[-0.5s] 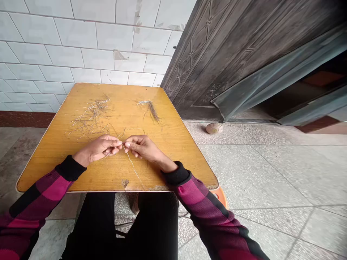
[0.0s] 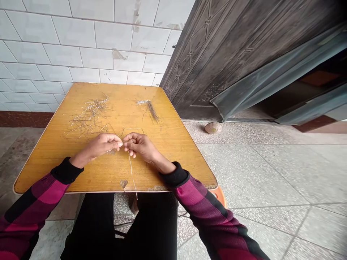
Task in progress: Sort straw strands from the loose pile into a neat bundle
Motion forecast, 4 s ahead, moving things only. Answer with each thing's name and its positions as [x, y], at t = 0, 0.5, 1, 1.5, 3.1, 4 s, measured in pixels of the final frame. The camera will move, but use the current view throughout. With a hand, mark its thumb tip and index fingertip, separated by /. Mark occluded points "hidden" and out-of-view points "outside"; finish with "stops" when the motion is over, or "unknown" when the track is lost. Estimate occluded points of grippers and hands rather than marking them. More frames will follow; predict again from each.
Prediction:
thin pale straw strand: [131, 165] [131, 163] [144, 151] [145, 146] [149, 151] [149, 151]
left hand: [122, 144]/[121, 148] [116, 142]/[118, 145] [118, 139]/[121, 135] [111, 136]/[114, 136] [104, 133]/[105, 139] unknown
right hand: [123, 144]/[124, 141] [124, 143]/[123, 141] [142, 127]/[142, 128] [142, 128]/[140, 130] [146, 129]/[146, 132] [143, 131]/[143, 134]

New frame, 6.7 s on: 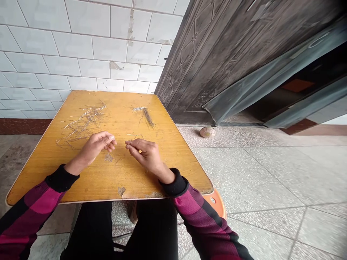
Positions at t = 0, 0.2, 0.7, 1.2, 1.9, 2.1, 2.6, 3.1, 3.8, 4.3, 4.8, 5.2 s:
thin pale straw strand: [118, 147] [122, 148] [118, 140] [122, 146] [120, 149] [120, 148] [115, 146] [117, 146] [114, 141] [113, 136] [118, 139] [115, 137]
left hand: [115, 139]/[115, 144] [122, 149]/[120, 152] [114, 143]/[117, 142] [117, 148]/[121, 149] [116, 151]/[116, 157] [115, 150]/[116, 156] [115, 142]/[115, 145] [112, 141]/[112, 143] [109, 139]/[108, 144] [100, 136]/[96, 140] [97, 132]/[91, 136] [84, 124]/[79, 129]
right hand: [128, 147]/[123, 145] [125, 149]/[120, 148] [126, 148]/[122, 143] [126, 147]/[125, 148] [123, 149]/[122, 153] [122, 150]/[122, 155] [119, 150]/[120, 143] [120, 149]/[117, 149] [128, 146]/[123, 150] [139, 138]/[135, 142] [138, 146]/[137, 150] [139, 144]/[140, 149]

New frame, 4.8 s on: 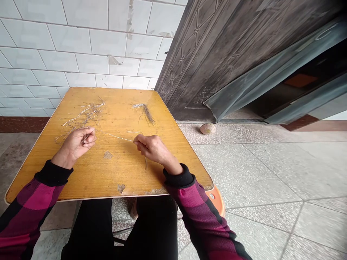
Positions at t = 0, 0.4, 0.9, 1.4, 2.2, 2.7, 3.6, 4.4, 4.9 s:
thin pale straw strand: [117, 136] [114, 135] [117, 149] [130, 166] [127, 164] [140, 157] [143, 149] hidden hidden
left hand: [95, 130]/[89, 134] [82, 122]/[76, 127] [115, 144]/[110, 151] [105, 132]/[109, 137] [110, 142]/[111, 144] [110, 142]/[112, 144] [111, 144]/[113, 148] [67, 126]/[67, 128] [106, 135]/[104, 135]
right hand: [137, 143]/[137, 147] [138, 141]/[140, 146] [117, 150]/[119, 153] [119, 149]/[122, 148] [122, 142]/[125, 144] [138, 136]/[139, 140] [140, 131]/[140, 133] [142, 128]/[142, 132] [139, 130]/[138, 133]

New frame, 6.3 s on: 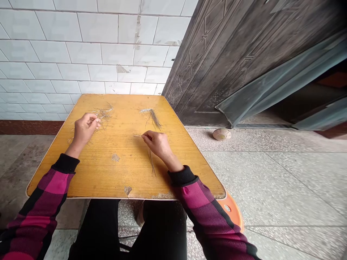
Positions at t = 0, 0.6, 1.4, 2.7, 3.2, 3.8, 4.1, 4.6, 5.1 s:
thin pale straw strand: [99, 118] [99, 112] [117, 133] [129, 148] [126, 145] [123, 135] [128, 133] [135, 157] [127, 149]
left hand: [97, 120]/[97, 120] [99, 123]/[103, 123] [115, 134]/[113, 133] [120, 139]/[117, 145] [123, 143]/[123, 148] [112, 137]/[111, 140] [96, 128]/[95, 132] [117, 140]/[116, 145] [116, 143]/[109, 148]
right hand: [144, 136]/[143, 139] [143, 137]/[142, 140] [142, 134]/[141, 139] [136, 138]/[132, 142] [131, 146]/[131, 144] [146, 139]/[144, 143] [149, 139]/[149, 144] [128, 151]/[129, 150] [134, 153]/[133, 157]

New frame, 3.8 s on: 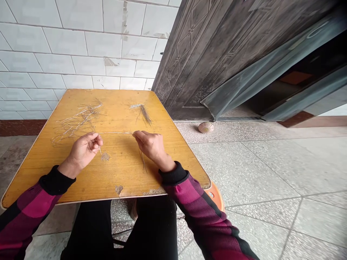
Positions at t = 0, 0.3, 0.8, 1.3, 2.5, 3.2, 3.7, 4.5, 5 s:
thin pale straw strand: [111, 133] [118, 130] [125, 155] [117, 147] [124, 164] [141, 150] [140, 150] hidden hidden
left hand: [99, 135]/[99, 139] [82, 126]/[80, 130] [106, 139]/[104, 144] [104, 141]/[97, 148] [112, 146]/[109, 153] [109, 142]/[107, 146] [109, 145]/[109, 148] [69, 133]/[76, 131] [78, 125]/[81, 126]
right hand: [135, 136]/[134, 139] [139, 136]/[139, 141] [117, 149]/[119, 148] [124, 151]/[123, 155] [118, 151]/[120, 152] [138, 136]/[140, 136] [140, 136]/[141, 136] stops

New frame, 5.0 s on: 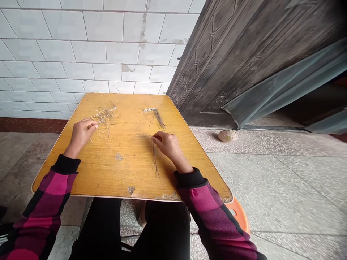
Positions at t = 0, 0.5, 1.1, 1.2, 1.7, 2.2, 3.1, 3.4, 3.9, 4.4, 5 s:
thin pale straw strand: [94, 127] [89, 130] [86, 126] [89, 124] [128, 121] [131, 152] [130, 139] [131, 139] [136, 145] [136, 144] [136, 150]
left hand: [97, 126]/[98, 127] [85, 116]/[86, 117] [78, 117]/[78, 113] [80, 119]/[82, 112] [117, 132]/[115, 135] [126, 143]/[123, 144] [122, 138]/[121, 143] [120, 137]/[119, 140] [131, 152]/[130, 154] [129, 147]/[128, 149] [129, 146]/[130, 153]
right hand: [154, 138]/[153, 140] [153, 139]/[151, 140] [152, 140]/[150, 141] [152, 140]/[150, 142] [140, 142]/[138, 138] [134, 155]/[129, 152] [147, 142]/[139, 142] [146, 144]/[138, 144] [146, 142]/[141, 140] [146, 141]/[145, 136] [139, 151]/[139, 151]

